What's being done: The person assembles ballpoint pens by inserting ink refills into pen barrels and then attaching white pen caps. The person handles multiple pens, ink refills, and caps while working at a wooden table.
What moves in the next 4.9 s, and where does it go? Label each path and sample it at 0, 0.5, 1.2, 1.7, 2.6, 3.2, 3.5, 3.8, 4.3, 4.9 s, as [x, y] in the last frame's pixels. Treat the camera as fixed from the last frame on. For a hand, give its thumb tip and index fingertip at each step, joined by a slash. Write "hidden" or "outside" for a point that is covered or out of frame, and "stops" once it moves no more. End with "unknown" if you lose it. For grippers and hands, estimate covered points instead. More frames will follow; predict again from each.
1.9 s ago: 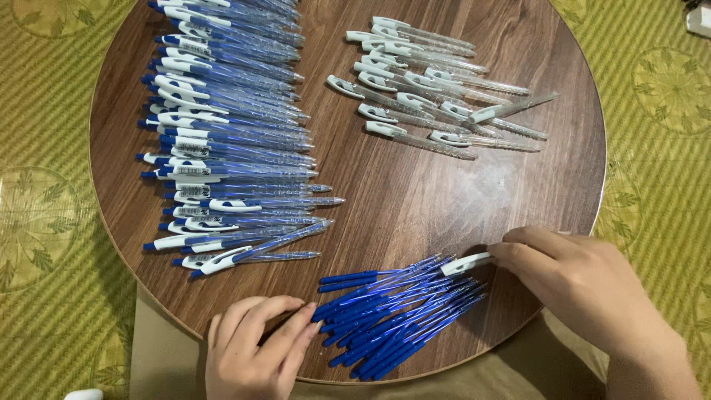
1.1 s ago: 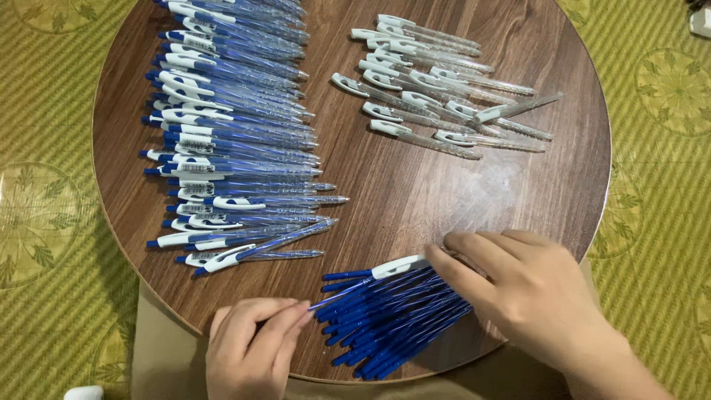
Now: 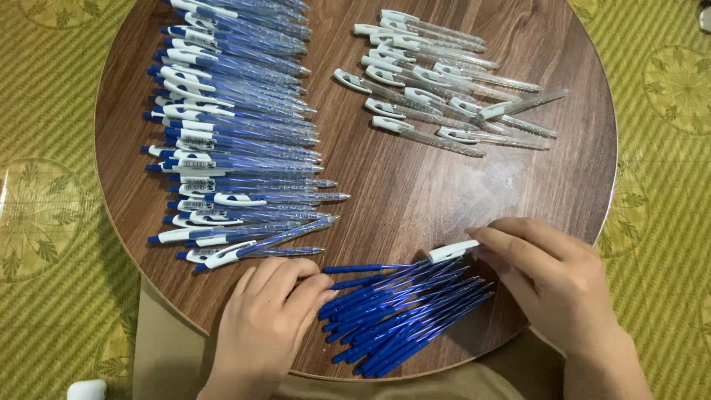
clear pen barrel with white clip: [475, 244] [440, 269] [403, 318] [387, 318] [389, 318] [386, 331] [392, 313] [392, 316] [391, 319] [387, 326]
blue ink refill: [383, 278] [378, 287] [351, 333] hidden hidden [338, 348] [338, 327] [335, 327] hidden hidden
left hand: [333, 289]/[324, 286] [336, 302]/[331, 294] [370, 337]/[356, 344] [330, 313]/[334, 342] [329, 314]/[332, 337] [344, 358]/[328, 334] [332, 365]/[329, 315] [332, 334]/[323, 321] [332, 324]/[333, 327] [318, 307]/[326, 369]
right hand: [486, 249]/[474, 235] [464, 263]/[447, 257] [436, 320]/[410, 297] [404, 312]/[397, 311] [406, 315]/[397, 302] [400, 340]/[386, 323] [409, 324]/[381, 289] [414, 322]/[391, 293] [435, 324]/[397, 298] [432, 336]/[394, 307]

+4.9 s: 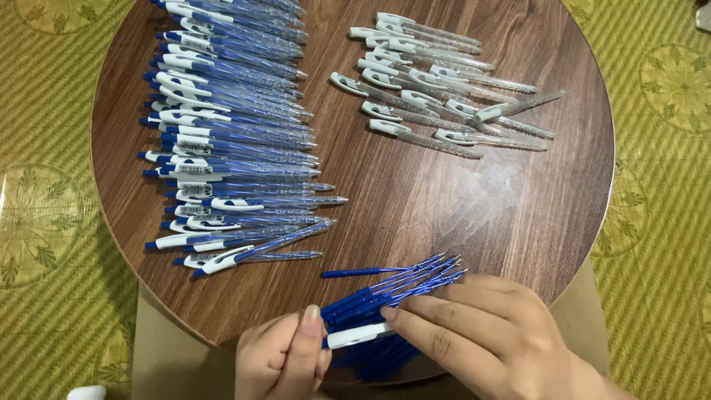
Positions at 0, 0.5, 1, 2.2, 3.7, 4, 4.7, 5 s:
clear pen barrel with white clip: [382, 330] [263, 245] [271, 250] [271, 250] hidden hidden hidden hidden
clear pen barrel with white clip: [425, 140] [425, 142] [446, 187] [487, 226] [315, 213] stops
clear pen barrel with white clip: [490, 141] [490, 141] [490, 141] [490, 141] [482, 175] [499, 229] [359, 315] [291, 262]
blue ink refill: hidden hidden hidden hidden [377, 290] [377, 290] [330, 323] [262, 270]
left hand: [313, 312]/[322, 374] [186, 281]/[194, 286] [169, 259]/[153, 243] [311, 322]/[313, 307] [210, 259]/[193, 235] [303, 327]/[300, 301] [294, 322]/[298, 330] [216, 269]/[241, 288]
right hand: [425, 340]/[388, 311] [447, 160]/[437, 140] [455, 199]/[449, 185] [492, 246]/[474, 230] [496, 188]/[500, 181] [528, 248]/[503, 230] [374, 321]/[364, 305] [305, 265]/[298, 254]

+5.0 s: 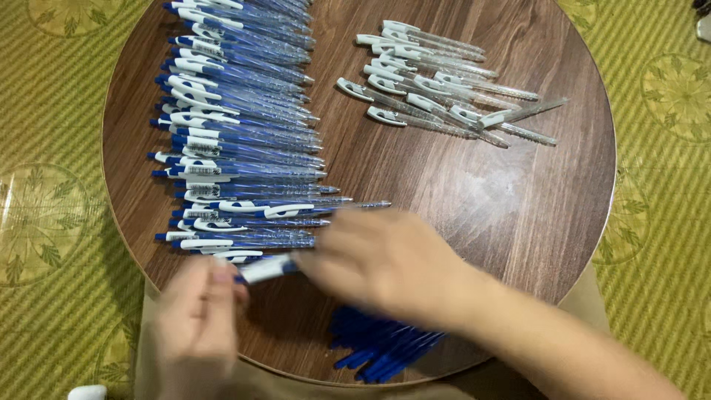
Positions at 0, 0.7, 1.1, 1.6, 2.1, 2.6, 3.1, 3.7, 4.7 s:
clear pen barrel with white clip: [295, 261] [250, 208] [268, 210] [268, 210] [268, 210] [268, 210] hidden hidden hidden
clear pen barrel with white clip: [421, 123] [421, 123] [418, 124] [511, 212] [488, 240] [364, 314] [260, 212] [274, 205] [274, 205]
clear pen barrel with white clip: [388, 101] [388, 101] [378, 110] [375, 120] [375, 120] [375, 120] [370, 121] [496, 234] [479, 237]
blue ink refill: hidden hidden [389, 290] [395, 288] [390, 286] [330, 321] hidden hidden hidden
blue ink refill: [380, 277] [380, 277] [380, 277] [380, 277] [380, 277] [380, 277] [380, 277] [390, 266] [386, 264]
left hand: [221, 268]/[245, 287] [165, 217]/[168, 207] [176, 237]/[171, 214] [335, 318]/[345, 295] [333, 316]/[344, 297] [300, 326]/[305, 311] [176, 232]/[185, 237] [336, 284]/[339, 265] [326, 285]/[324, 275]
right hand: [311, 264]/[304, 253] [302, 229]/[276, 203] [431, 132]/[442, 125] [522, 228]/[509, 207] [526, 265]/[478, 229] [372, 312]/[366, 292] [379, 140]/[380, 116] [528, 223]/[505, 219] [503, 227]/[481, 223]

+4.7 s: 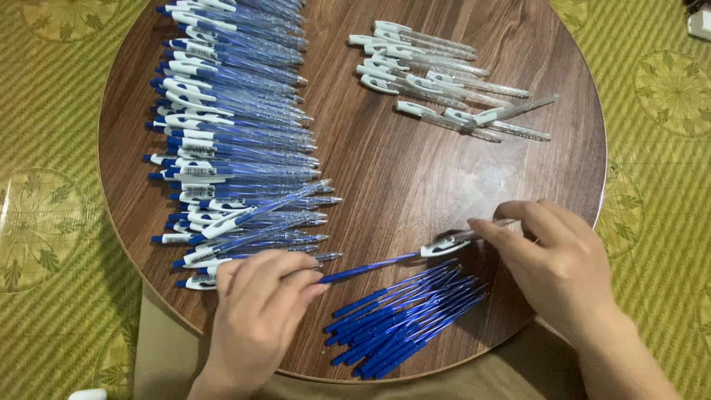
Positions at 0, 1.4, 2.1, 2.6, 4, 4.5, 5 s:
clear pen barrel with white clip: [473, 236] [279, 229] [279, 229] [279, 229] [279, 229] [279, 229] hidden
clear pen barrel with white clip: [448, 122] [427, 162] [481, 229] [488, 217] [372, 304] [359, 306] [248, 216]
clear pen barrel with white clip: [498, 126] [498, 126] [498, 126] [498, 126] [498, 126] [498, 126] [495, 155]
clear pen barrel with white clip: [515, 109] [515, 109] [515, 109] [515, 109] [515, 109] [515, 109] [498, 136]
clear pen barrel with white clip: hidden [420, 43] [420, 43] [420, 43] [420, 43] [420, 43] [415, 70]
blue ink refill: [390, 290] [390, 290] [378, 278] [367, 275] [323, 329] [322, 319] hidden
left hand: [321, 286]/[319, 276] [214, 263]/[197, 249] [325, 308]/[329, 298] [302, 300]/[300, 289] [320, 346]/[312, 324] [298, 292]/[302, 337] [179, 254]/[178, 252]
right hand: [497, 225]/[476, 221] [432, 168]/[429, 154] [502, 245]/[475, 224] [503, 219]/[483, 216] [382, 313]/[374, 292] [352, 300]/[371, 323] [429, 75]/[428, 36]

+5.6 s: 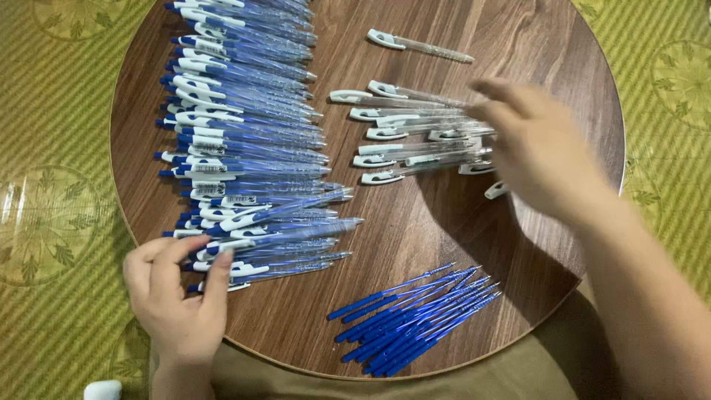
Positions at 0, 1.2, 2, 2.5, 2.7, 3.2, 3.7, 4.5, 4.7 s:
clear pen barrel with white clip: [505, 186] [455, 247] [385, 325] [360, 314] [274, 236] [267, 232] hidden hidden hidden
clear pen barrel with white clip: [491, 166] [515, 162] [515, 162] [515, 162] [505, 164] [530, 247] [519, 253] [303, 257] [237, 201]
blue ink refill: [389, 291] [364, 293] [323, 341] hidden hidden hidden hidden hidden hidden
left hand: [226, 250]/[201, 238] [303, 315]/[304, 309] [311, 310]/[318, 363] [291, 331]/[293, 329] [187, 276]/[192, 282] [202, 260]/[182, 241] [338, 328]/[339, 303] [206, 281]/[223, 281] [154, 230]/[158, 232]
right hand: [506, 139]/[471, 108] [459, 255]/[444, 242] [360, 324]/[355, 338] [374, 351]/[349, 287] [504, 176]/[500, 151] [554, 259]/[524, 234] [567, 270]/[503, 235] [420, 216]/[418, 195] [456, 162]/[469, 163]

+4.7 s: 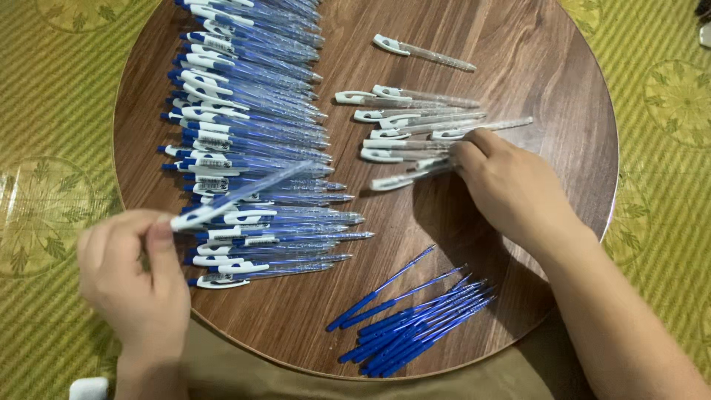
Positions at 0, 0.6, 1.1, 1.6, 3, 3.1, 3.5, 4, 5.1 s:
clear pen barrel with white clip: [244, 194] [286, 215] [286, 215] [286, 215] hidden hidden hidden hidden hidden
clear pen barrel with white clip: [455, 161] [498, 216] [488, 214] [460, 213] [270, 199] stops
clear pen barrel with white clip: [424, 53] [424, 53] [424, 53] [424, 53] [421, 73] [422, 87] [458, 147] [512, 249] [446, 286]
clear pen barrel with white clip: [427, 98] [427, 98] [427, 98] [427, 98] [421, 98] [426, 111] [435, 156] stops
clear pen barrel with white clip: [391, 102] [391, 102] [391, 102] [391, 102] [391, 102] [391, 116] [380, 155] stops
clear pen barrel with white clip: [409, 112] [409, 112] [409, 112] [409, 112] [409, 112] [406, 129] [400, 172] stops
clear pen barrel with white clip: [433, 118] [433, 118] [433, 118] [433, 118] [433, 118] [430, 135] [439, 176] stops
clear pen barrel with white clip: [423, 128] [423, 128] [423, 128] [423, 128] [423, 128] [426, 143] [431, 186] stops
clear pen barrel with white clip: [482, 128] [482, 128] [482, 128] [482, 128] [482, 128] [463, 145] [489, 194] [496, 190] [496, 190]
clear pen barrel with white clip: [417, 144] [417, 144] [417, 144] [417, 144] [417, 144] [422, 158] [427, 212] stops
clear pen barrel with white clip: [411, 154] [411, 154] [411, 154] [411, 154] [411, 154] [415, 168] [421, 221] stops
blue ink refill: [380, 289] [380, 289] [371, 275] [367, 277] hidden hidden hidden hidden hidden
blue ink refill: [401, 297] [401, 297] [401, 297] [401, 297] [401, 297] [401, 297] [401, 297] [398, 295] [388, 309]
left hand: [162, 219]/[165, 222] [318, 330]/[302, 297] [327, 313]/[320, 314] [321, 313]/[316, 305] [197, 222]/[193, 215] [200, 220]/[194, 211] [277, 286]/[276, 277] [351, 327]/[346, 310] [351, 323]/[345, 312]
right hand: [458, 165]/[470, 167] [498, 219]/[487, 220] [474, 213]/[486, 221] [451, 218]/[453, 220] [423, 76]/[415, 62] [425, 88]/[419, 79] [460, 153]/[461, 145] [534, 255]/[515, 249] [468, 294]/[450, 283]

